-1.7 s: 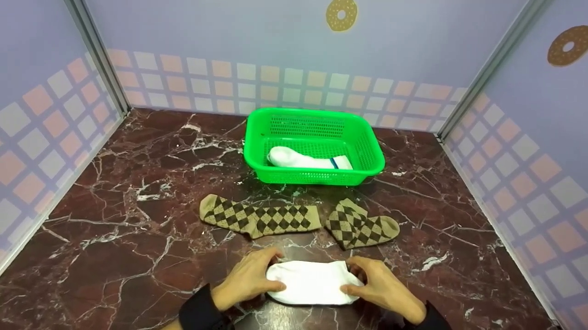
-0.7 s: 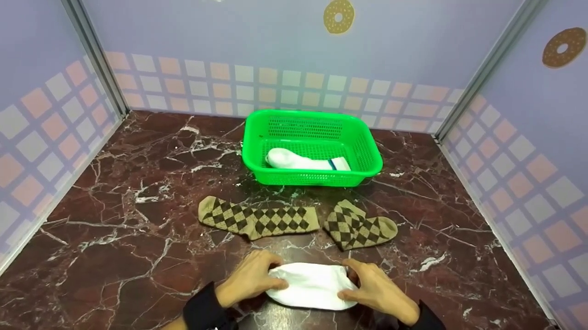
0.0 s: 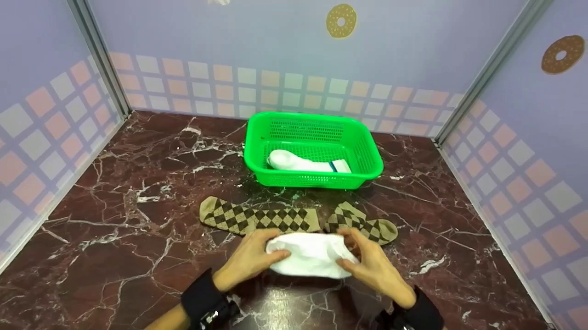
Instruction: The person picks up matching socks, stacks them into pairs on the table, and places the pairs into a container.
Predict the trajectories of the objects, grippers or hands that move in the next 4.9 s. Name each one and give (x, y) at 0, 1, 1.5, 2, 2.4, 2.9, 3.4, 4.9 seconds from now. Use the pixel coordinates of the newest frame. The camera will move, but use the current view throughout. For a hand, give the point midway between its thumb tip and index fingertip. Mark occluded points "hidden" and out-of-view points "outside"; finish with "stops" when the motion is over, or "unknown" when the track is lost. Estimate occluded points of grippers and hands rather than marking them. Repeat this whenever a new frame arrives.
pair of white ankle socks: (311, 254) (317, 168) (315, 142) (314, 151) (312, 161) stops
brown argyle sock: (260, 220) (260, 220) (260, 220) (260, 220) (260, 220) (260, 220) (260, 220) (263, 233)
left hand: (285, 246) (281, 153) (283, 127) (282, 136) (280, 141) (272, 140) (250, 130) (214, 200)
right hand: (334, 244) (349, 156) (344, 133) (340, 139) (336, 145) (335, 151) (325, 155) (306, 229)

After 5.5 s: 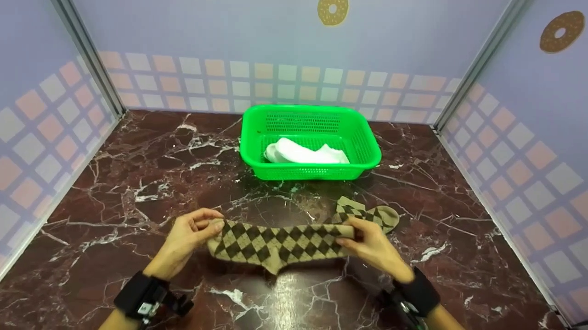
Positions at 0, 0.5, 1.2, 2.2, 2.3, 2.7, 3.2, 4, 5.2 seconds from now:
brown argyle sock: (278, 247) (304, 258) (311, 274) (313, 269) (313, 269) (312, 270) (313, 269) (314, 275) (314, 275)
brown argyle sock: (361, 214) (361, 214) (361, 214) (361, 214) (361, 214) (352, 224) (354, 224) (350, 225) (298, 216)
left hand: (220, 218) (234, 238) (254, 241) (251, 237) (251, 239) (251, 241) (252, 242) (258, 238) (273, 216)
right hand: (334, 235) (371, 240) (364, 245) (367, 248) (366, 240) (356, 211) (343, 200) (340, 188) (309, 158)

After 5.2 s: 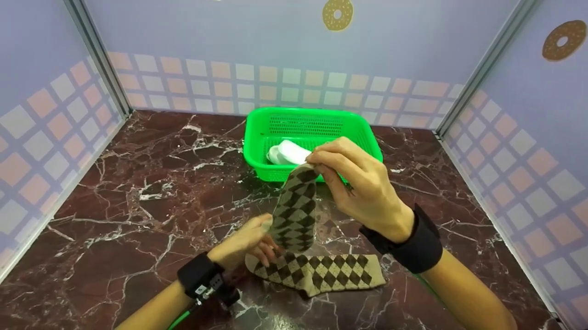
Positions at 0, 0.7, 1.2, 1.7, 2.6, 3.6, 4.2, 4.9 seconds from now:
brown argyle sock: (296, 211) (308, 218) (299, 229) (303, 235) (314, 269) stops
left hand: (274, 217) (277, 235) (238, 201) (232, 205) (249, 245) (299, 271) (306, 285) (300, 262)
right hand: (310, 159) (334, 180) (364, 201) (379, 241) (381, 269) (336, 282) (339, 261) (359, 259)

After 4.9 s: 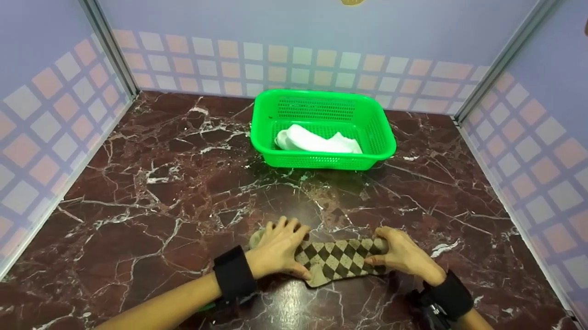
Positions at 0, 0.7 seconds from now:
brown argyle sock: (322, 259) (333, 244)
right hand: (367, 250) (387, 223)

